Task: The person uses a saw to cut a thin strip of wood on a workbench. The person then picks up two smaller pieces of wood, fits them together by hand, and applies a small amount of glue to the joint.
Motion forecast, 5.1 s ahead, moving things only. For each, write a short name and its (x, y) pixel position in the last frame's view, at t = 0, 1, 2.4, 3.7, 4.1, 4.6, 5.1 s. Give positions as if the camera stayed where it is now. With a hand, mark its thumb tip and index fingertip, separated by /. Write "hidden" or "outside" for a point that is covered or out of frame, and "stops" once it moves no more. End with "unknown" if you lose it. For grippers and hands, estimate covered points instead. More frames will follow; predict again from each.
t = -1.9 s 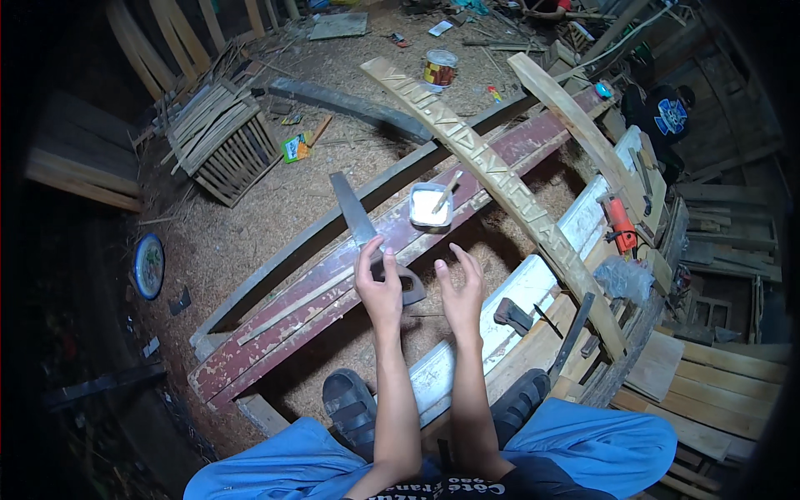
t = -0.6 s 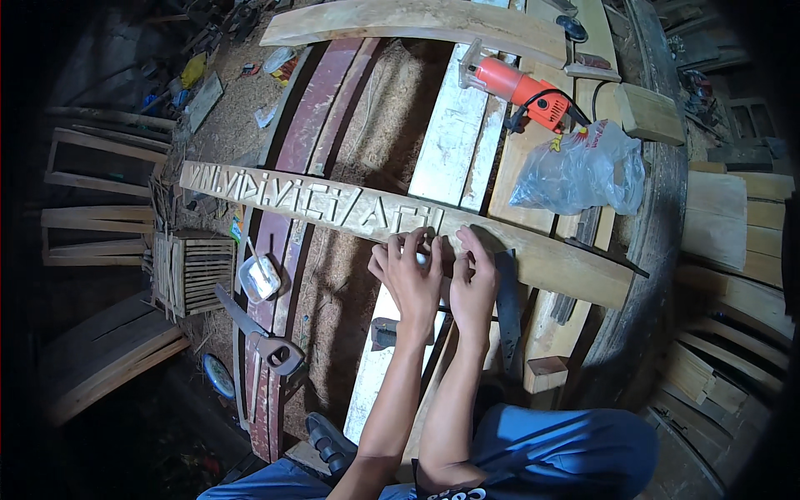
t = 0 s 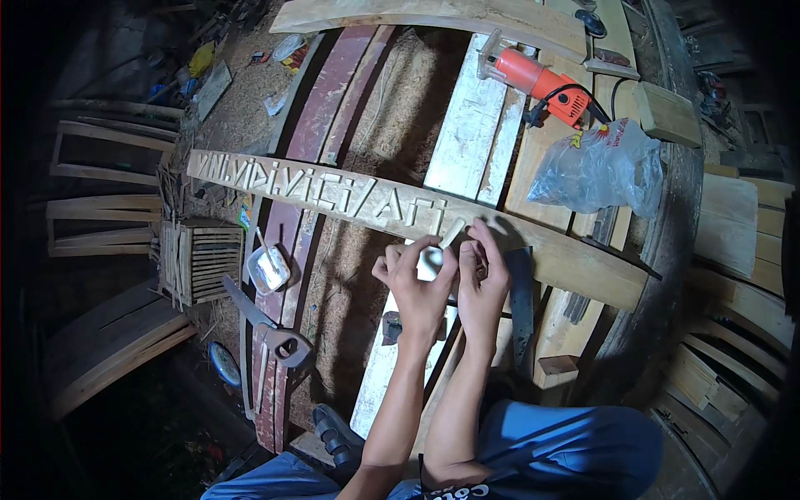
small short wood piece: (452, 234) (275, 338) (279, 312) (257, 329) (224, 350) (189, 389) (154, 382)
wooden glue applicator stick: (265, 249) (265, 249) (275, 277) (237, 334) (188, 375) (142, 411) (133, 437)
left hand: (445, 252)/(434, 241) (263, 337)/(264, 323) (272, 303)/(279, 300) (251, 322)/(255, 316) (218, 349)/(215, 331) (182, 380)/(175, 366) (163, 393)/(144, 365)
right hand: (466, 243)/(475, 219) (277, 331)/(284, 319) (286, 266)/(292, 254) (255, 318)/(258, 309) (219, 359)/(205, 346) (161, 378)/(149, 374) (152, 405)/(146, 399)

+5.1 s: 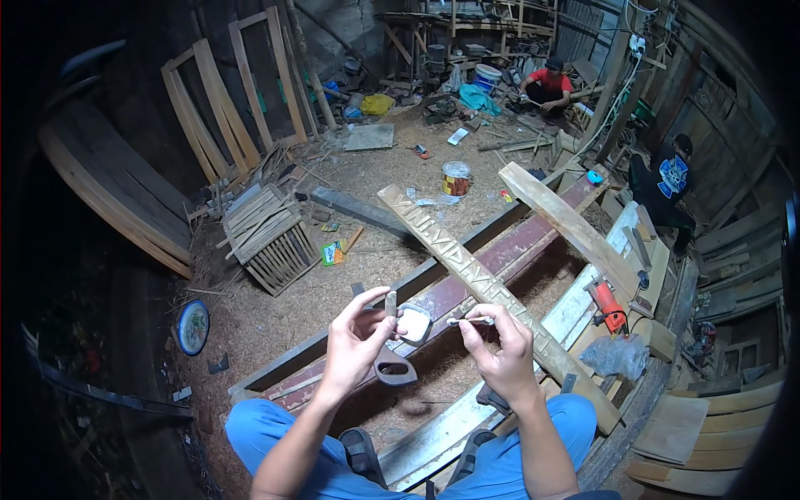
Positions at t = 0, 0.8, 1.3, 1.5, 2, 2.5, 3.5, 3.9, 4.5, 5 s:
small short wood piece: (391, 304) (395, 311) (394, 308) (397, 305) (415, 303) (429, 317) (425, 315) (417, 307) (412, 309) (415, 316)
wooden glue applicator stick: (472, 321) (464, 299) (479, 293) (495, 293) (478, 285) (465, 291) (463, 291) stops
left hand: (399, 318)/(392, 285) (400, 323)/(387, 289) (396, 313)/(394, 287) (398, 308)/(395, 284) (421, 311)/(413, 283) (431, 331)/(426, 289) (432, 338)/(418, 289) (427, 332)/(411, 284) stops
right hand: (469, 319)/(476, 312) (465, 297)/(471, 292) (481, 296)/(489, 288) (486, 297)/(496, 286) (479, 290)/(481, 274) (477, 284)/(469, 278) (484, 280)/(461, 277) (475, 289)/(462, 286) (468, 287)/(459, 277) (472, 285)/(461, 278)

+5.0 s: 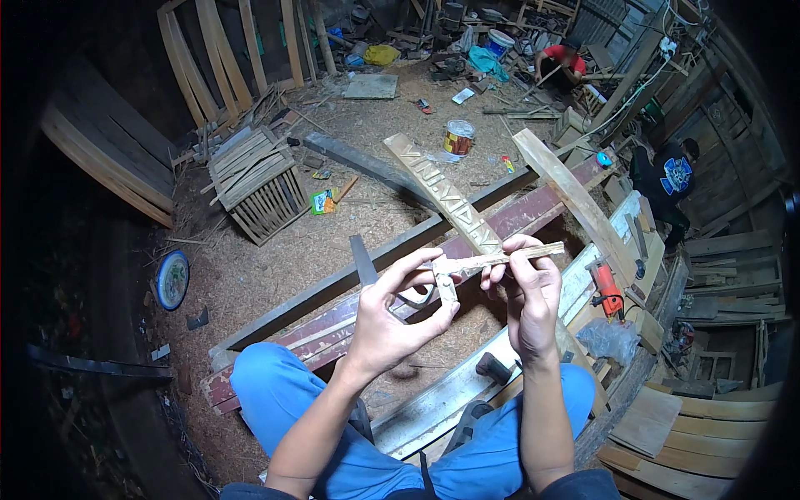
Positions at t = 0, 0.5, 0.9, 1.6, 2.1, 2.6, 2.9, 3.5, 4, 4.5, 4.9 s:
wooden glue applicator stick: (499, 259) (503, 269) (495, 265) (503, 268) (507, 276) (503, 259) (502, 260) (507, 272) (505, 274) (502, 268) (503, 264)
left hand: (452, 305)/(436, 246) (446, 305)/(432, 254) (449, 310)/(435, 258) (449, 312)/(438, 260) (451, 316)/(442, 262) (450, 313)/(439, 260) stops
right hand: (517, 252)/(501, 243) (525, 253)/(509, 251) (517, 250)/(504, 249) (525, 252)/(512, 251) stops

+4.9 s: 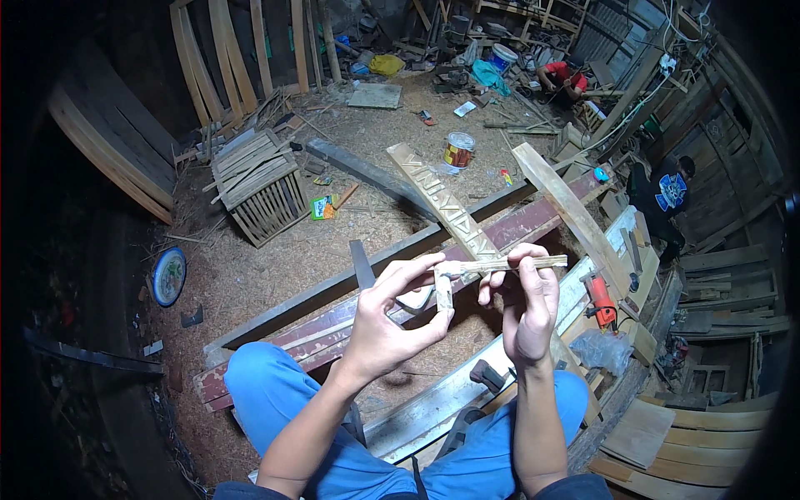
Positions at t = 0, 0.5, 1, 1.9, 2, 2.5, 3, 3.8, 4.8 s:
small short wood piece: (444, 289) (450, 286) (448, 287) (444, 290) (448, 294) (434, 286) (435, 282) (430, 277) (429, 275)
wooden glue applicator stick: (502, 265) (503, 272) (499, 269) (497, 270) (499, 275) (492, 265) (490, 265) (485, 270) (484, 272)
left hand: (446, 312)/(439, 254) (449, 310)/(445, 256) (449, 309)/(444, 253) (448, 314)/(441, 258) (449, 317)/(444, 260) (440, 312)/(429, 252) (438, 307)/(423, 243) (433, 301)/(418, 245) (432, 299)/(413, 242)
right hand: (529, 255)/(511, 255) (525, 255)/(508, 256) (519, 254)/(504, 254) (519, 255)/(504, 256) (520, 257)/(504, 259) (510, 262)/(495, 249) (494, 265)/(481, 253) (487, 267)/(474, 260) (486, 268)/(472, 265)

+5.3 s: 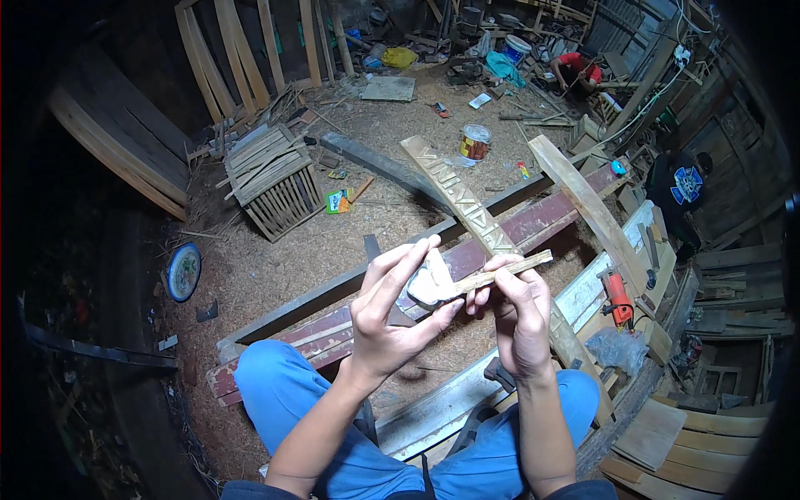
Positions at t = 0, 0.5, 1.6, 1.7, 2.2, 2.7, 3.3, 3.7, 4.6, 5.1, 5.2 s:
wooden glue applicator stick: (495, 275) (494, 277) (505, 270) (507, 270) (510, 277) (510, 271) (509, 280) (508, 275) (509, 278) stops
left hand: (446, 298)/(421, 233) (450, 304)/(418, 236) (454, 310)/(422, 259) (454, 310)/(425, 258) (455, 313)/(433, 258) (456, 312)/(436, 259) (456, 312)/(435, 261) (455, 307)/(427, 241) (454, 314)/(433, 247) stops
right hand: (504, 267)/(486, 263) (505, 268)/(485, 263) (507, 271)/(491, 255) (510, 271)/(493, 255) (515, 273)/(499, 260) (513, 272)/(498, 259) (516, 273)/(500, 261) (513, 272)/(496, 260) (509, 276)/(495, 263) stops

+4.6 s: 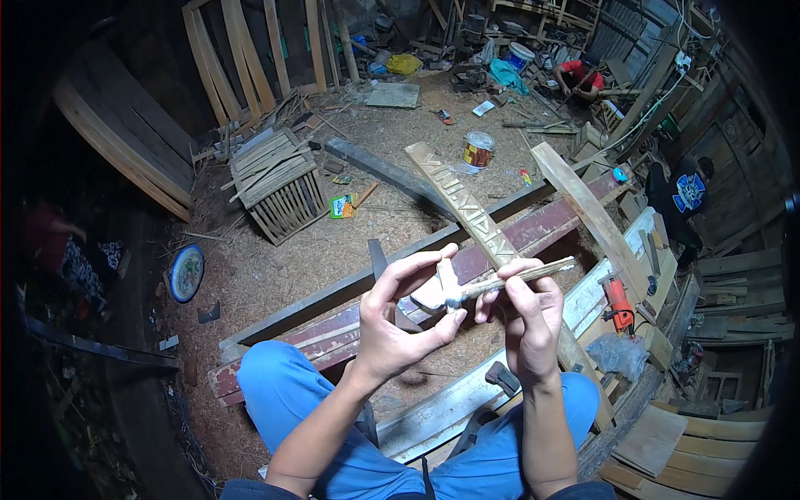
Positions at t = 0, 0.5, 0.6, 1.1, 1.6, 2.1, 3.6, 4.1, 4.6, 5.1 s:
small short wood piece: (449, 284) (451, 286) (450, 287) (451, 291) (453, 300) (452, 304) (452, 296) (460, 301) (466, 311) (461, 300)
wooden glue applicator stick: (511, 279) (515, 284) (514, 281) (519, 278) (519, 288) (521, 290) (520, 288) (525, 281) (531, 274) (537, 273)
left hand: (458, 314)/(438, 249) (459, 316)/(439, 251) (459, 317)/(440, 251) (462, 320)/(440, 251) (462, 329)/(441, 262) (462, 332)/(440, 266) (456, 325)/(431, 261) (467, 342)/(450, 264) (466, 349)/(461, 270) (465, 340)/(452, 256)
right hand: (511, 276)/(498, 265) (516, 281)/(504, 269) (515, 280)/(502, 269) (525, 274)/(511, 265) (527, 283)/(514, 273) (528, 285)/(514, 278) (530, 283)/(516, 275) (534, 276)/(522, 265) (540, 273)/(529, 258) (548, 271)/(535, 255)

